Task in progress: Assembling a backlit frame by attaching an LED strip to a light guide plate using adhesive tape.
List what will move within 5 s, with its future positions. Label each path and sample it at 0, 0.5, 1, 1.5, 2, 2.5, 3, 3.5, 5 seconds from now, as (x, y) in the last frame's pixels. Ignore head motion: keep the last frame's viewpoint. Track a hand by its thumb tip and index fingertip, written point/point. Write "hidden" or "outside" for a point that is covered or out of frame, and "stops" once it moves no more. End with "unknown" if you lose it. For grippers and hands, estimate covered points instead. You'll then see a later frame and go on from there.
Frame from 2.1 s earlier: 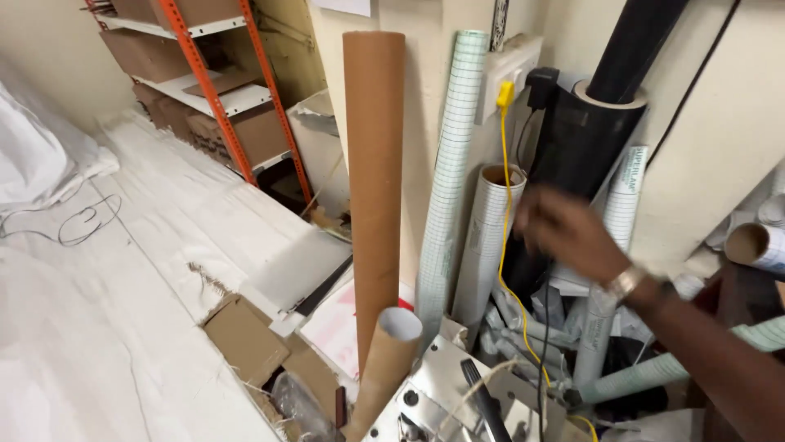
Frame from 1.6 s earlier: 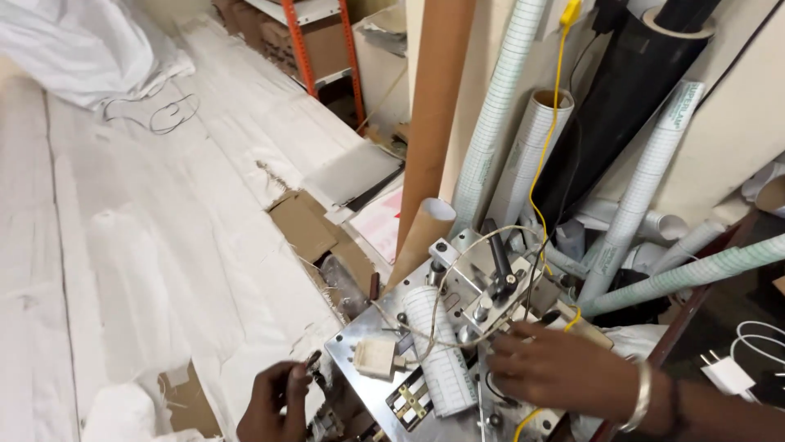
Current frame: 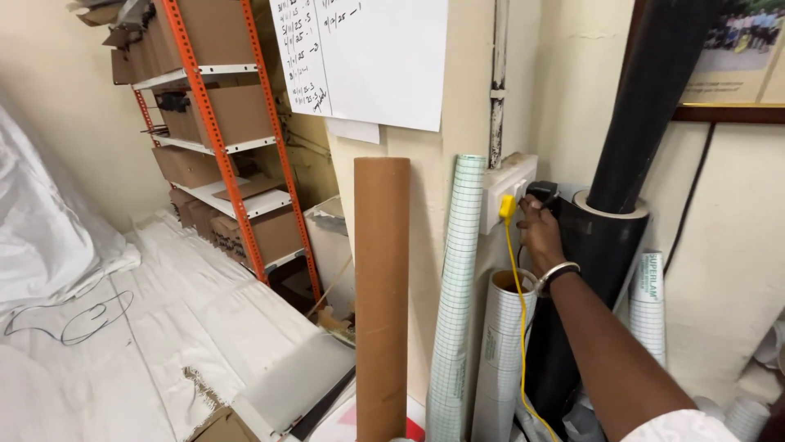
black power adapter cable: (520, 264) (593, 369) outside outside outside hidden hidden hidden hidden
right hand: (530, 203)/(525, 200) outside outside unknown

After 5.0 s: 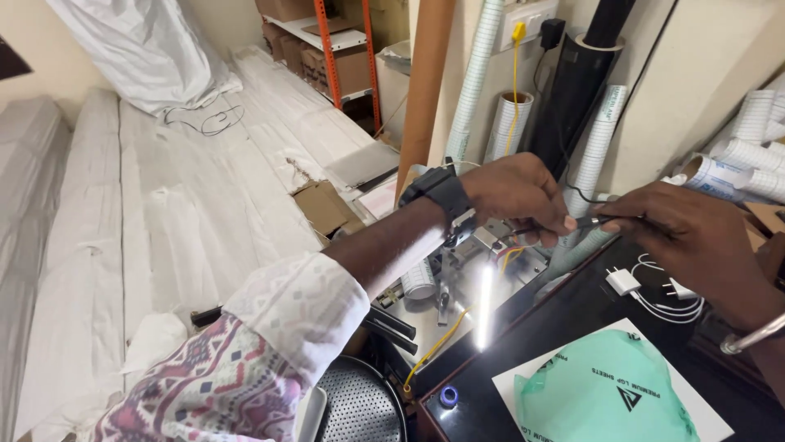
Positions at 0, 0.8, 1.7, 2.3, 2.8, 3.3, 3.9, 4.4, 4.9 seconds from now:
LED strip with red and black lead: (486, 304) (505, 314) (534, 314) (541, 341) (546, 345) (534, 338) (496, 354) (501, 369) (503, 370)
black power adapter cable: (574, 188) (582, 203) (602, 203) (595, 196) (600, 198) (593, 205) (575, 218) (569, 223) (569, 225)
left hand: (572, 227)/(561, 231) (581, 239)/(571, 240) (613, 229)/(595, 230) (629, 230)/(585, 244) (623, 235)/(588, 247) (617, 236)/(577, 249) (592, 262)/(561, 249) (588, 282)/(555, 267) (590, 286)/(556, 271)
right hand: (607, 234)/(606, 212) (613, 240)/(608, 225) (630, 222)/(618, 215) (625, 230)/(617, 219) (625, 233)/(614, 222) (619, 235)/(611, 221) (600, 251)/(594, 231) (597, 265)/(590, 249) (595, 268)/(591, 255)

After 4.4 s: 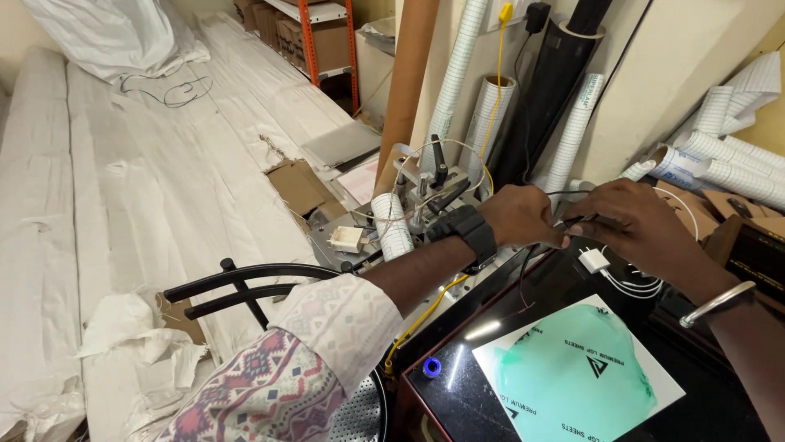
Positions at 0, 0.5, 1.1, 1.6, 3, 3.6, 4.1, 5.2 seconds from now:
LED strip with red and black lead: (483, 330) (485, 331) (480, 326) (481, 337) (514, 363) (515, 336) (507, 368) (505, 354)
black power adapter cable: (552, 193) (552, 194) (547, 199) (549, 200) (555, 207) (549, 191) (573, 205) hidden
left hand: (566, 248)/(536, 236) (567, 252)/(537, 240) (568, 253)/(534, 242) (570, 253)/(542, 242) (571, 248)/(553, 256) (570, 256)/(545, 265) (549, 254)/(528, 265) (517, 219)/(510, 231)
right hand: (575, 231)/(570, 218) (574, 234)/(570, 223) (580, 241)/(567, 228) (580, 248)/(562, 225) (588, 246)/(576, 233) (587, 247)/(585, 230) (634, 247)/(623, 225) (510, 357)/(501, 359)

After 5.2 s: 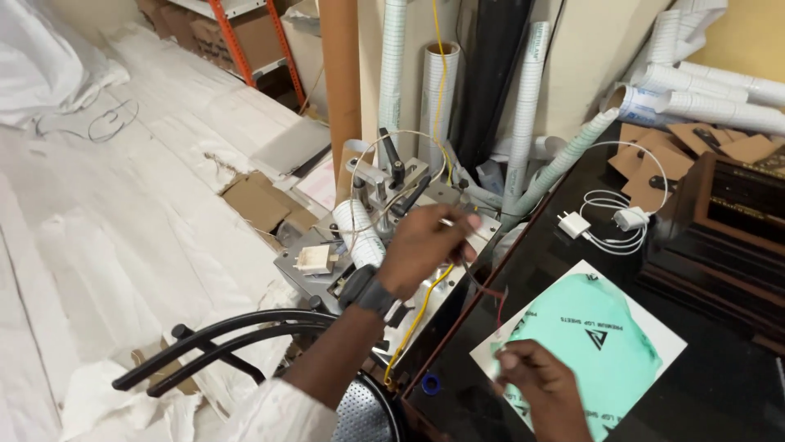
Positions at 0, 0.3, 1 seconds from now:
LED strip with red and black lead: (495, 365) (511, 360) (497, 393)
left hand: (475, 220)/(472, 231) (420, 198)/(429, 207) (334, 187)/(365, 192)
right hand: (503, 359)/(495, 362) (529, 375)/(525, 375) (521, 396)/(526, 393)

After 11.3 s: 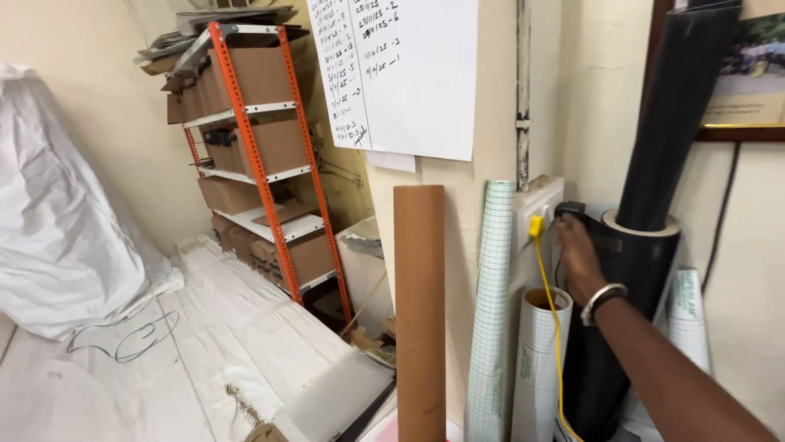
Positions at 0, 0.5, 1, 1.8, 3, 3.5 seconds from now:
right hand: (561, 224)/(564, 215) outside unknown

